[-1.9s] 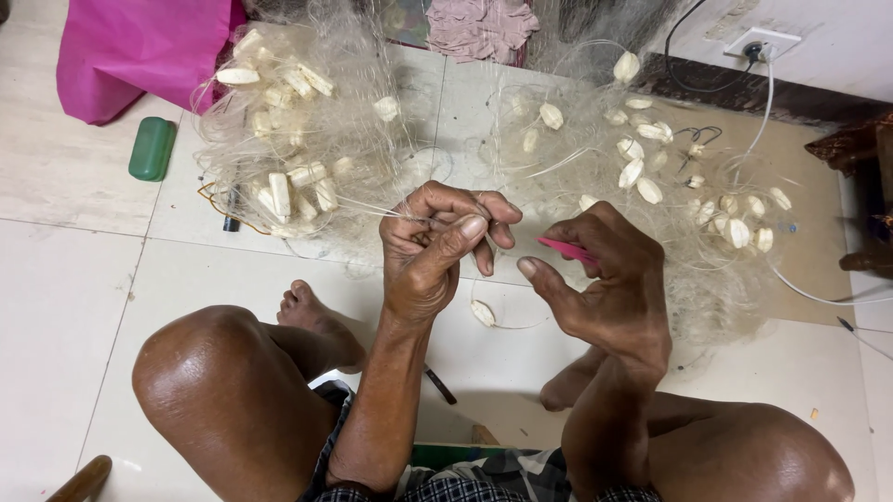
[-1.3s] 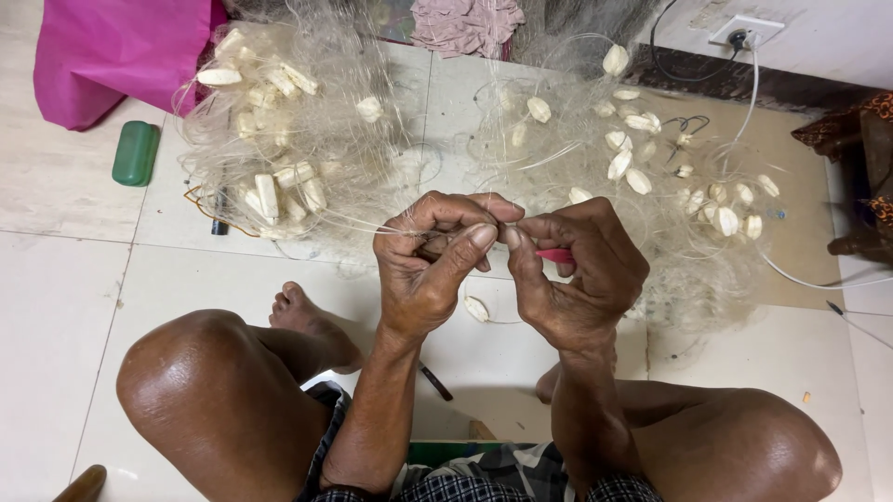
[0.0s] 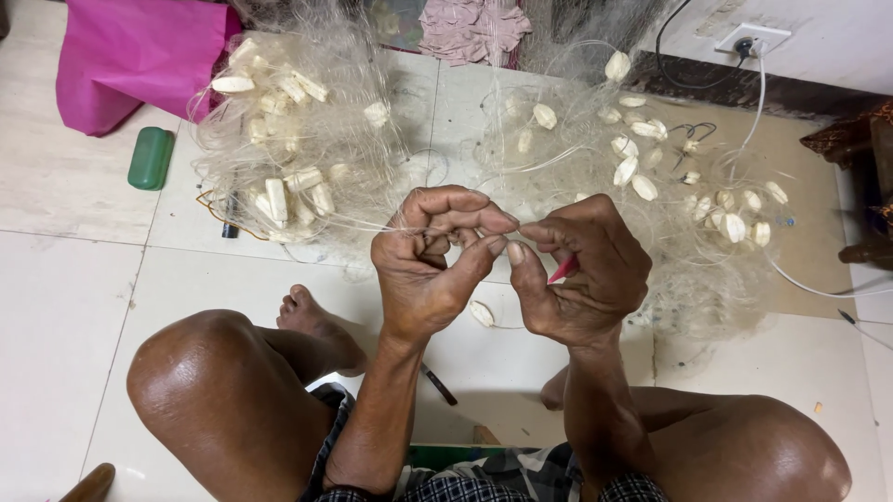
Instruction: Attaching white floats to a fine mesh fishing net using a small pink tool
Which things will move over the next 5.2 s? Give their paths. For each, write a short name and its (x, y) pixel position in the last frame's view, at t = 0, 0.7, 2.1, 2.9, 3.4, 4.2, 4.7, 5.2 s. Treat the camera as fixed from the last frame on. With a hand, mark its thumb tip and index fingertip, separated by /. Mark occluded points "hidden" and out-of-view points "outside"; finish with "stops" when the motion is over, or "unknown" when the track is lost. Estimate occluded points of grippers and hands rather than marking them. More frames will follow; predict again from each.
pink netting needle: (564, 269) (558, 270) (567, 250) (555, 265) (563, 259) (561, 253) (546, 258) (539, 256)
fine mesh fishing net: (412, 181) (408, 192) (408, 177) (411, 185) (421, 180) (411, 163) stops
left hand: (506, 240)/(479, 202) (494, 219)/(492, 197) (485, 232)/(474, 180) (494, 238)/(481, 188) (488, 238)/(488, 185) (473, 226)/(470, 173) (468, 213)/(480, 170) (464, 210)/(478, 175)
right hand: (514, 233)/(523, 229) (522, 227)/(520, 226) (523, 217)/(532, 220) (520, 224)/(517, 222) (528, 214)/(527, 217) (538, 235)/(539, 234) (534, 249)/(526, 243) (524, 244)/(520, 241)

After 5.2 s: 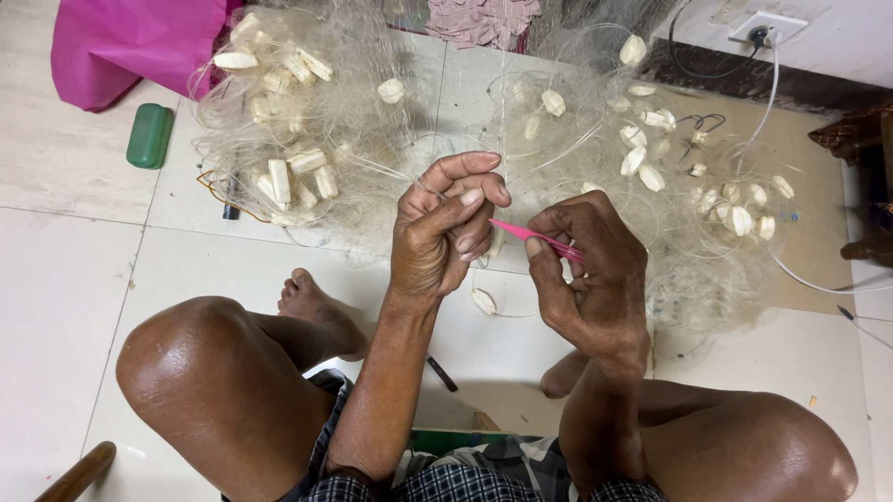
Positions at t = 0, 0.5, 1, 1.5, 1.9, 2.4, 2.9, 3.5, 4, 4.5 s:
pink netting needle: (550, 244) (513, 222) (542, 293) (748, 269) (737, 365) (750, 359) (641, 300) (428, 416) (408, 412) (409, 418)
white oval float: (494, 244) (492, 223) (490, 204) (464, 212) (438, 200) (458, 194) (472, 208) (492, 229) (491, 224) (487, 217)
fine mesh fishing net: (416, 151) (423, 156) (414, 149) (362, 134) (349, 134) (374, 146) (390, 147) (398, 163) stops
left hand: (473, 195)/(488, 159) (480, 195)/(505, 164) (438, 168)/(482, 156) (372, 160)/(405, 136) (368, 155)/(401, 142) (447, 187)/(450, 164) (469, 194)/(462, 166) (474, 229)/(464, 197) (466, 215)/(456, 200) (468, 211)/(465, 200)
right hand: (535, 232)/(531, 228) (495, 212)/(501, 198) (527, 307)/(545, 330) (702, 249)/(700, 244) (676, 367)/(662, 365) (800, 371)/(748, 365) (600, 304)/(597, 301) (370, 418)/(360, 391) (347, 403)/(345, 383) (345, 405)/(339, 385)

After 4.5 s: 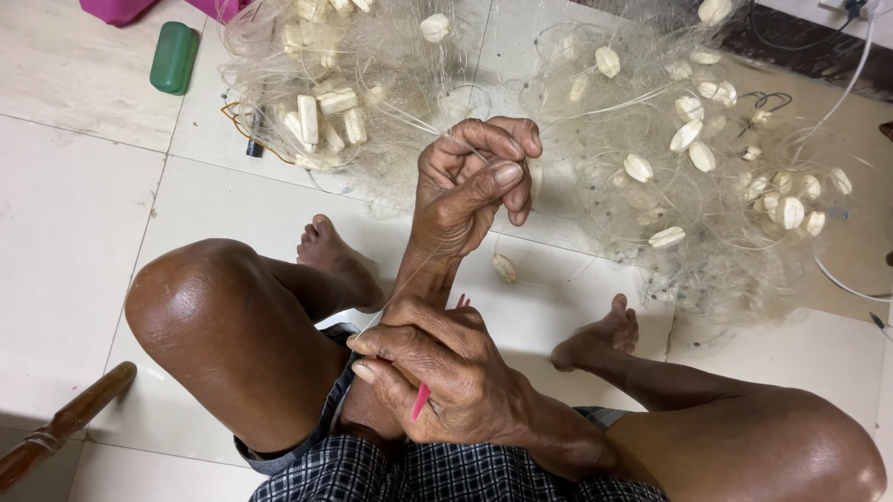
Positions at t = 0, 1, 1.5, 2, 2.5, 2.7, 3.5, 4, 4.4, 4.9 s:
pink netting needle: (428, 383) (405, 367) (428, 360) (421, 356) (368, 353) (348, 339) (404, 337) (419, 351) (603, 287) (634, 239)
white oval float: (534, 179) (483, 143) (458, 125) (474, 158) (490, 167) (492, 167) (495, 162) (482, 159) (475, 153) (463, 149)
fine mesh fishing net: (440, 109) (419, 96) (365, 74) (373, 72) (403, 87) (405, 89) (399, 99) (389, 104) (380, 100) (372, 101)
left hand: (511, 171)/(509, 158) (479, 151)/(493, 140) (381, 119)/(386, 87) (391, 118)/(415, 77) (422, 121)/(460, 103) (425, 129)/(459, 116) (420, 134)/(454, 129) (407, 140)/(442, 146) (392, 132)/(435, 123) (387, 129)/(433, 125)
right hand: (363, 363)/(358, 343) (336, 344)/(329, 321) (358, 335)/(353, 316) (352, 332)/(346, 313) (316, 329)/(300, 307) (302, 322)/(287, 299) (342, 317)/(338, 294) (348, 328)/(342, 305) (554, 276)/(546, 264) (550, 246)/(566, 206)

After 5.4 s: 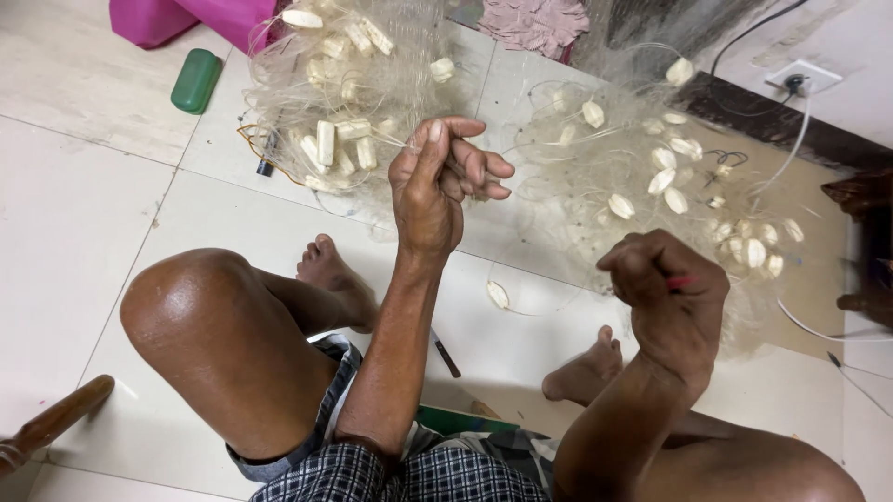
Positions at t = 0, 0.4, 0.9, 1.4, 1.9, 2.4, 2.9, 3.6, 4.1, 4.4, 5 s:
pink netting needle: (673, 283) (673, 274) (691, 184) (609, 104) (658, 132) (564, 237) (545, 242) (562, 243) (590, 257) (670, 267) (725, 201)
white oval float: (498, 184) (498, 199) (511, 174) (505, 180) (514, 171) (516, 164) (565, 165) (568, 171) (563, 161) (543, 157) (546, 156)
fine mesh fishing net: (414, 105) (422, 108) (438, 112) (438, 115) (450, 121) (456, 122) (480, 122) (491, 116) (488, 119) stops
left hand: (432, 129)/(473, 127) (446, 127)/(483, 127) (481, 154)/(494, 145) (465, 168)/(469, 155) (498, 182)/(493, 171) (487, 179)/(484, 173) (500, 180)/(498, 175) (505, 176)/(503, 174) (512, 178)/(503, 176) (513, 174)/(510, 168) (500, 187)/(503, 187)
right hand: (627, 253)/(606, 266) (663, 233)/(641, 241) (633, 149)/(604, 145) (552, 75)/(524, 80) (613, 98)/(584, 96) (568, 195)/(548, 196) (579, 210)/(561, 212) (578, 210)/(560, 215) (578, 223)/(558, 229) (681, 237)/(661, 245) (761, 161)/(727, 169)

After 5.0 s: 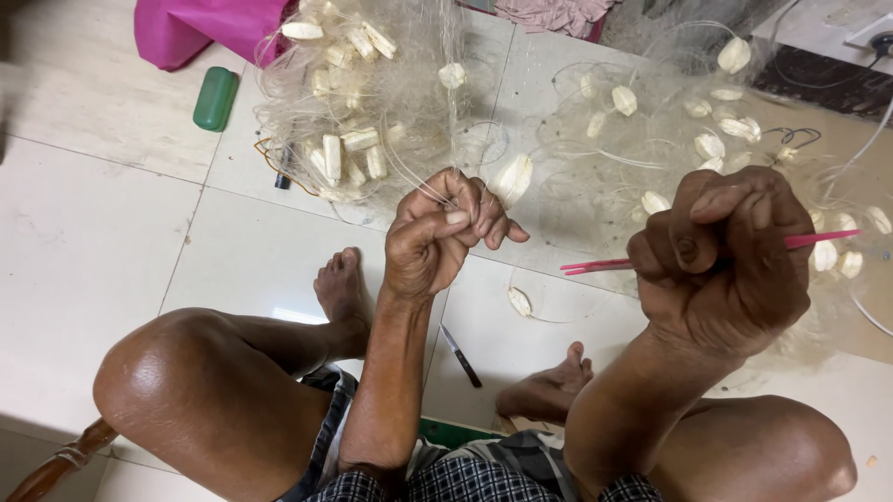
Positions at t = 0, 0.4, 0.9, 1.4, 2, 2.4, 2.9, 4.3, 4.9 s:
pink netting needle: (712, 252) (714, 234) (713, 239) (711, 236) (644, 297) (473, 415) (463, 429) (598, 221) (596, 182)
white oval float: (512, 180) (498, 164) (499, 164) (494, 162) (462, 139) (462, 148) (470, 149) (495, 180) (487, 184)
fine mesh fishing net: (444, 146) (442, 140) (438, 141) (434, 141) (437, 125) (438, 132) (440, 138) (439, 151) (435, 154)
left hand: (461, 217)/(464, 217) (459, 210)/(458, 225) (451, 202)/(451, 224) (450, 206)/(452, 223) (480, 209)/(464, 220) (487, 205)/(478, 212) (458, 195)/(472, 212) (459, 205)/(487, 240) (448, 200)/(482, 247)
right hand: (762, 200)/(713, 212) (751, 184)/(695, 190) (732, 191)/(677, 179) (723, 192)/(660, 171) (598, 279)/(568, 252) (406, 417)/(373, 391) (387, 426)/(371, 405) (530, 218)/(514, 200) (523, 209)/(519, 207)

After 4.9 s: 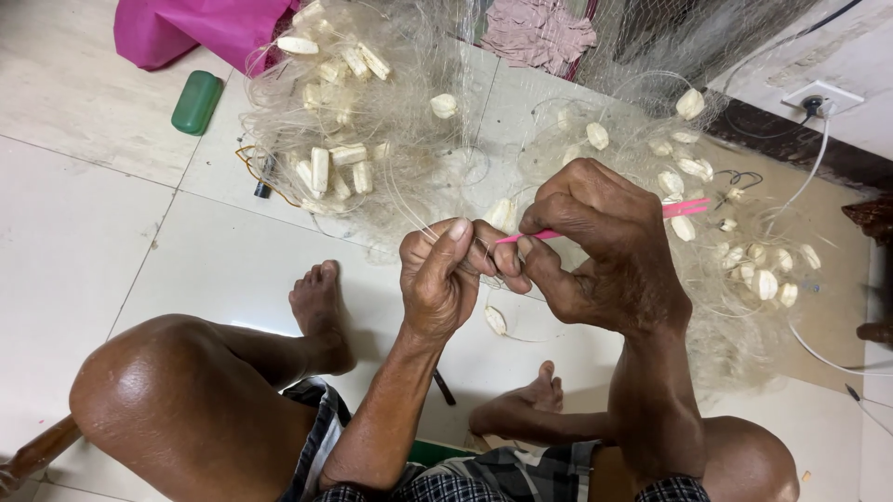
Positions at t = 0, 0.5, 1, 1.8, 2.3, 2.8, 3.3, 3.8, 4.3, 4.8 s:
pink netting needle: (603, 222) (573, 237) (554, 243) (605, 304) (613, 282) (622, 258) (627, 246) (626, 237) (629, 240) (624, 229)
white oval float: (500, 216) (506, 211) (504, 211) (459, 193) (461, 193) (487, 205) stops
fine mesh fishing net: (452, 184) (452, 185) (452, 182) (433, 174) (432, 179) (438, 175) (432, 161) stops
left hand: (461, 228)/(492, 274) (470, 238)/(502, 263) (467, 232)/(503, 240) (483, 227)/(494, 264) (484, 233)/(490, 262) (466, 233)/(473, 251) (468, 230)/(469, 243) (464, 233)/(464, 243) (463, 230)/(458, 245) (464, 231)/(456, 248)
right hand: (533, 241)/(531, 240) (511, 265)/(527, 253) (488, 270)/(489, 254) (518, 298)/(546, 272) (483, 288)/(488, 284) (597, 243)/(586, 228) (606, 224)/(600, 211) (601, 211)/(596, 198) (601, 217)/(596, 207) (586, 209)/(582, 191)

